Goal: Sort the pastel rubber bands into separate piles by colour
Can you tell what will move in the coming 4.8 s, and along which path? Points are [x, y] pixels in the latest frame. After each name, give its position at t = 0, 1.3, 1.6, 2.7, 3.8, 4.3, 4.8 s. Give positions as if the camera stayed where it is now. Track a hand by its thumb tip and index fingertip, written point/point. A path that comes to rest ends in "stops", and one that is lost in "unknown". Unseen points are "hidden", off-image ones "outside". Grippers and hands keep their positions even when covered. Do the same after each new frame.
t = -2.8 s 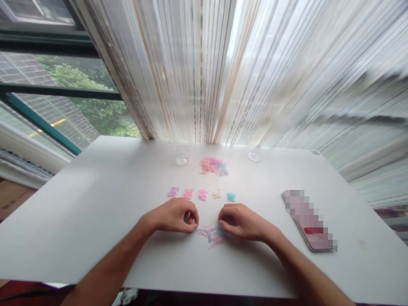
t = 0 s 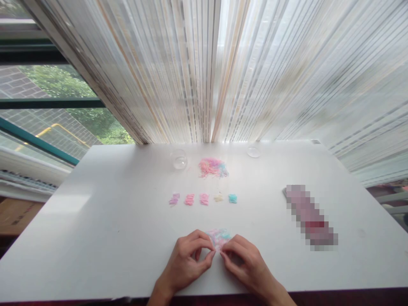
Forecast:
pink rubber band: [217, 251] [215, 248] [216, 248] [214, 245] stops
left hand: [211, 252]/[214, 254] [210, 249]/[214, 249] [210, 251]/[214, 250] [209, 248]/[211, 246] stops
right hand: [225, 251]/[223, 255] [222, 252]/[217, 250] [222, 252]/[217, 253] [222, 247]/[219, 250] [221, 247]/[216, 248] stops

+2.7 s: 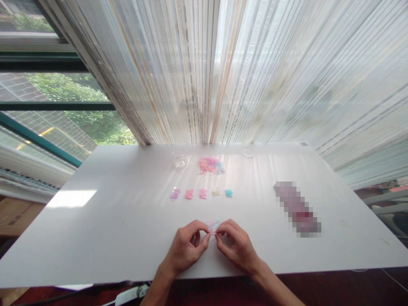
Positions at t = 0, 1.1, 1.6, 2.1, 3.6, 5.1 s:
pink rubber band: [212, 234] [213, 233] [212, 233] [211, 232] [186, 209] [177, 200]
left hand: [207, 236]/[209, 236] [208, 237]/[211, 233] [207, 235]/[210, 233] [207, 236]/[210, 233] [186, 210]/[185, 210] [176, 202]/[175, 201]

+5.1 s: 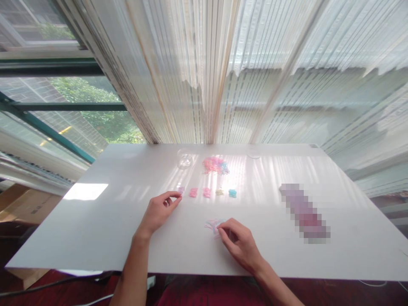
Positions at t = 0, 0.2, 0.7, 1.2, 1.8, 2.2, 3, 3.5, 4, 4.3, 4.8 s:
pink rubber band: [182, 197] [185, 196] [189, 197] [191, 198] [191, 198] [194, 201] [191, 198] stops
left hand: [180, 199]/[180, 198] [183, 197]/[183, 196] [188, 198]/[188, 197] [189, 198]/[189, 197] [190, 199]/[190, 197] [192, 203]/[193, 200] [187, 201]/[188, 198] [187, 199]/[187, 199] [187, 198]/[187, 197] stops
right hand: [221, 230]/[219, 235] [221, 230]/[219, 234] [221, 230]/[218, 235] [221, 230]/[218, 234] [221, 230]/[218, 234] [221, 230]/[218, 234] [228, 199]/[224, 203] [227, 206]/[222, 210] stops

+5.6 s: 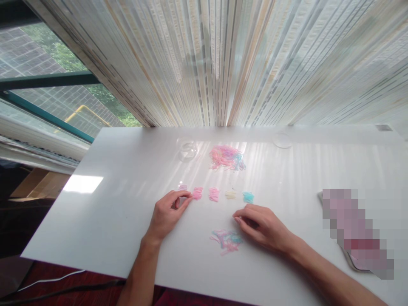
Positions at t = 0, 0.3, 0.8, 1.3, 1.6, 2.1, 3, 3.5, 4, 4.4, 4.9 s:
pink rubber band: hidden hidden hidden hidden hidden hidden [226, 235] [228, 234] [227, 232] [219, 231] [193, 198]
left hand: [189, 198]/[189, 196] [189, 198]/[189, 196] [190, 199]/[190, 196] [192, 198]/[190, 193] [192, 198]/[189, 192] [215, 242]/[221, 233] [222, 239]/[224, 236] [224, 237]/[225, 235] [222, 234]/[223, 231] [215, 229]/[216, 230] [191, 200]/[192, 199]
right hand: [239, 217]/[235, 222] [239, 217]/[236, 222] [239, 217]/[235, 221] [238, 218]/[235, 222] [238, 218]/[234, 221] [238, 227]/[238, 231] [234, 244]/[232, 237] [233, 238]/[231, 237] [235, 236]/[232, 236] [237, 235]/[234, 237] [237, 231]/[235, 234]

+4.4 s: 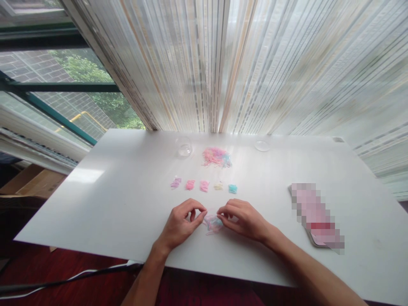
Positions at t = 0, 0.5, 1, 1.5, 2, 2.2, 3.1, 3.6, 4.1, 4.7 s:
pink rubber band: [207, 212] [187, 187] [188, 188] [188, 188] [187, 187] [187, 187] hidden hidden hidden hidden
left hand: [204, 211]/[204, 212] [185, 188]/[185, 188] [186, 189]/[186, 189] [186, 189]/[186, 189] [185, 189]/[185, 189] [185, 189]/[185, 188] [200, 219]/[206, 214] [203, 218]/[205, 220] [207, 217]/[209, 218] [200, 220]/[205, 216]
right hand: [221, 215]/[219, 218] [222, 213]/[220, 217] [222, 212]/[220, 217] [222, 213]/[221, 217] [222, 213]/[220, 218] [221, 213]/[220, 218] [225, 213]/[219, 214] [223, 213]/[219, 215] [217, 224]/[214, 216] [221, 213]/[219, 216]

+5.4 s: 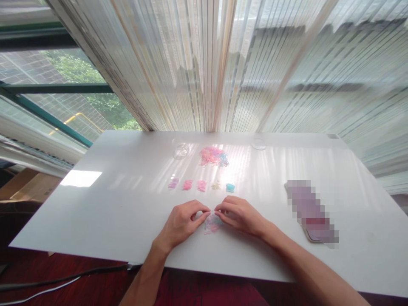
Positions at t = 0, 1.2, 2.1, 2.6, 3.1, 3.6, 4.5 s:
pale pink rubber band: [212, 212] [213, 211] [214, 212] [213, 212] [200, 200] [201, 201] [213, 212]
left hand: [207, 214]/[209, 213] [206, 212]/[208, 213] [208, 214]/[208, 214] [207, 214]/[208, 214] [198, 202]/[198, 203] [199, 203]/[198, 204] [208, 213]/[209, 215]

